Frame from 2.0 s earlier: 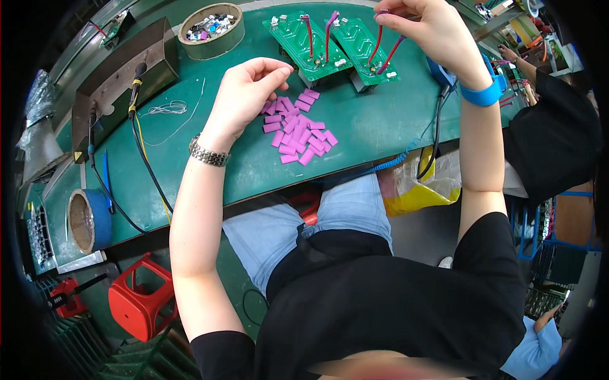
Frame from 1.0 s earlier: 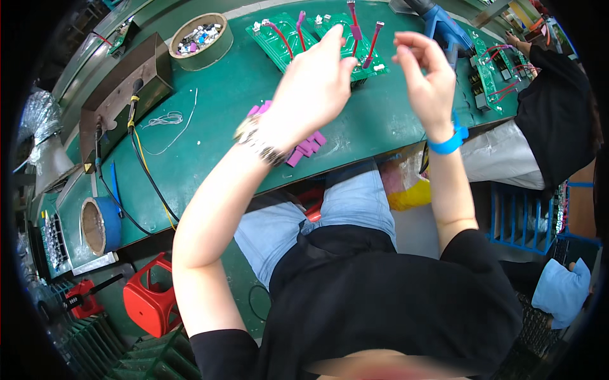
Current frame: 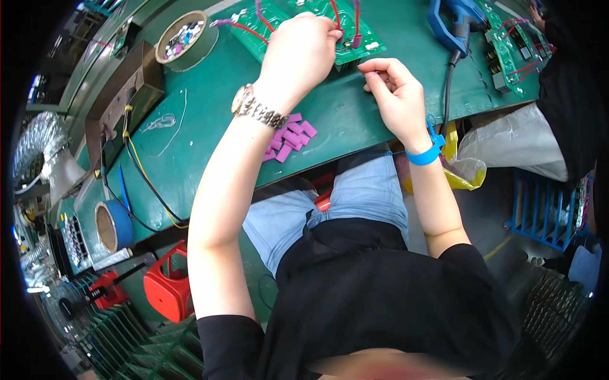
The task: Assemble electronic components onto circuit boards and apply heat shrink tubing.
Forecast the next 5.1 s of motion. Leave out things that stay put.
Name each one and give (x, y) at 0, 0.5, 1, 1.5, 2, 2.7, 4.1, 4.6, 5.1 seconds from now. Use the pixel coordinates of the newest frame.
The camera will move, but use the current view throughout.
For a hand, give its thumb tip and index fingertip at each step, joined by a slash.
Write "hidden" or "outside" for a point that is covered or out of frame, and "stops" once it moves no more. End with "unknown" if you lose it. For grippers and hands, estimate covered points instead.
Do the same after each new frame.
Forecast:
purple heat shrink tube: hidden hidden (279, 105) (276, 91) (184, 14) (213, 9) (224, 23) hidden hidden
purple heat shrink tube: hidden hidden (323, 90) (329, 83) outside outside outside hidden hidden
left hand: (335, 31)/(330, 28) (273, 98)/(269, 84) (280, 114)/(284, 99) (295, 93)/(292, 87) (186, 14)/(184, 1) (215, 17)/outside (221, 29)/(219, 10) unknown
right hand: (368, 74)/(362, 68) (314, 114)/(311, 103) (324, 95)/(319, 81) (327, 87)/(326, 76) outside outside outside unknown

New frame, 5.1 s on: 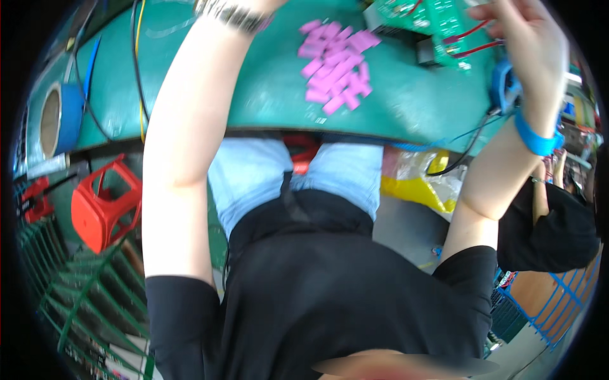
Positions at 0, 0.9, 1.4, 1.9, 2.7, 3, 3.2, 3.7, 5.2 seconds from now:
purple heat shrink tube: hidden outside outside outside outside outside outside outside (412, 8)
right hand: outside outside outside outside outside outside outside outside (417, 3)/outside

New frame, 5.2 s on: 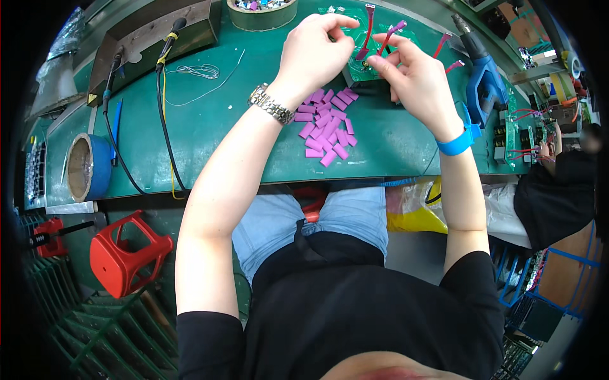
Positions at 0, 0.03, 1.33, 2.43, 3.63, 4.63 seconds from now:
green circuit board with red wires: (360, 55) (360, 55) (360, 55) (356, 45) (397, 42) (374, 34)
blue heat gun: (483, 76) (483, 76) (483, 76) (485, 82) (553, 133) (525, 181)
purple heat shrink tube: (362, 54) (362, 54) (359, 54) (382, 38) stops
purple heat shrink tube: (379, 55) (378, 55) (371, 64) (391, 48) stops
left hand: (349, 34)/(350, 26) (351, 40)/(353, 31) (352, 59)/(346, 58) (341, 49)/(329, 47) (385, 40)/(376, 29) (359, 29)/(345, 22)
right hand: (378, 54)/(379, 48) (378, 54)/(379, 48) (393, 73)/(397, 59) (478, 91)/(477, 96) (528, 165)/(530, 156) (491, 234)/(504, 215)

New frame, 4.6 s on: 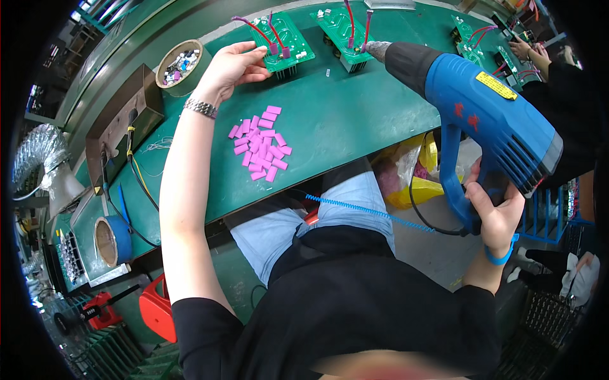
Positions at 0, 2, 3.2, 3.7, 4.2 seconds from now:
blue heat gun: (481, 109) (456, 105) (396, 93) (392, 96) (397, 93)
right hand: (472, 186)/(482, 158) (452, 184)/(465, 159) (414, 177)/(419, 155) (410, 179)/(413, 161) (413, 175)/(416, 160)

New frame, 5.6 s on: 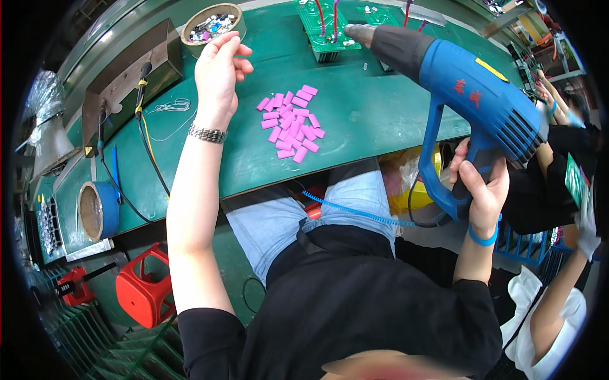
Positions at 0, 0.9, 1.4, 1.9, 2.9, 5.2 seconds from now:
green circuit board with red wires: (324, 26) (324, 26) (324, 26) (324, 26) (318, 28) (377, 18)
green circuit board with red wires: (381, 17) (381, 17) (381, 17) (381, 17) (381, 48) (421, 33)
blue heat gun: (468, 95) (506, 127) (467, 33) (447, 27) (448, 39) (448, 39)
right hand: (462, 167)/(467, 143) (487, 188)/(499, 170) (451, 54)/(460, 54) (449, 37)/(441, 38) (312, 19)/(323, 13) (346, 136)/(340, 127)

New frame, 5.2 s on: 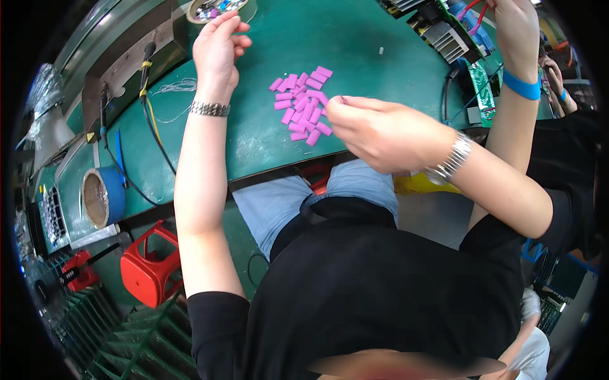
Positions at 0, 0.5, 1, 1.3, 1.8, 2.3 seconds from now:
green circuit board with red wires: (400, 6) (494, 2) (509, 5) (513, 5) (489, 30) (487, 21)
green circuit board with red wires: (447, 28) (549, 72) (544, 44) (542, 36) (503, 48) (501, 41)
left hand: (235, 19)/(236, 14) (230, 27)/(231, 22) (233, 29)/(233, 25) (232, 30)/(234, 26) (215, 40)/(218, 35) (234, 49)/(233, 43)

